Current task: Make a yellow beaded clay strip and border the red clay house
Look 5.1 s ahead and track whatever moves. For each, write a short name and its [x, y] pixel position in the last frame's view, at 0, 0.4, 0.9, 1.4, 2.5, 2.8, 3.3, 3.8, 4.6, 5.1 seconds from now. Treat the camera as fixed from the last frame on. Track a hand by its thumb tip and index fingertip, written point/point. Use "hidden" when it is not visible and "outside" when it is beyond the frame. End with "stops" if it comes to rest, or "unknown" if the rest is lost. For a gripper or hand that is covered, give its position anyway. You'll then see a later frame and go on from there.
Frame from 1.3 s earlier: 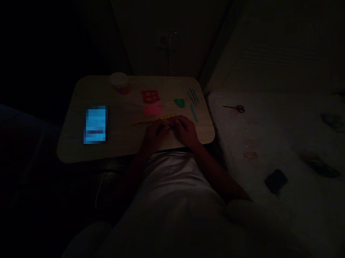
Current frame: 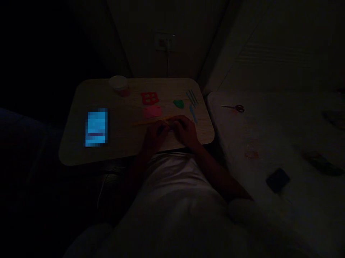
left hand: [168, 128]/[168, 130] [175, 134]/[174, 130] [170, 130]/[168, 125] [166, 128]/[166, 126] [170, 130]/[169, 128] stops
right hand: [175, 122]/[172, 121] [173, 122]/[172, 124] [173, 123]/[170, 124] [172, 123]/[170, 125] [172, 124]/[170, 125] [172, 124]/[170, 124] [170, 125]/[169, 125] stops

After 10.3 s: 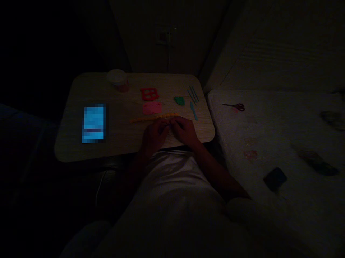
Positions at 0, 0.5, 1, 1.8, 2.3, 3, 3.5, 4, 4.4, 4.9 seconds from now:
right hand: [171, 121]/[168, 125] [172, 122]/[168, 125] [172, 122]/[168, 125] [172, 122]/[168, 124] [171, 121]/[169, 125] [172, 122]/[168, 125] [172, 122]/[168, 124] [176, 117]/[175, 119] [171, 122]/[170, 123] [173, 122]/[172, 122]

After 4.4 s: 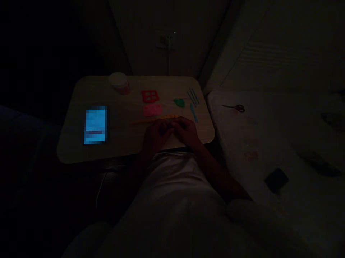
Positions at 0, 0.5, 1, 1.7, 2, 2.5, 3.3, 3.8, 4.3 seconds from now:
purple clay piece: [166, 126] [167, 125] [164, 125] [155, 128] [155, 128] [156, 126] [158, 128] [162, 128] [157, 128]
left hand: [172, 129]/[168, 125] [171, 129]/[168, 124] [170, 128]/[166, 121] [163, 124]/[160, 121] [163, 125]/[161, 122] [163, 123]/[160, 120] [164, 124]/[164, 122] [169, 127]/[171, 125] [166, 124]/[162, 128]
right hand: [172, 124]/[171, 125] [173, 123]/[172, 124] [171, 127]/[171, 123] [168, 126]/[166, 126] [168, 128]/[165, 127] [166, 130]/[166, 119] [169, 128]/[166, 127] [165, 133]/[164, 130] [168, 128]/[167, 129]

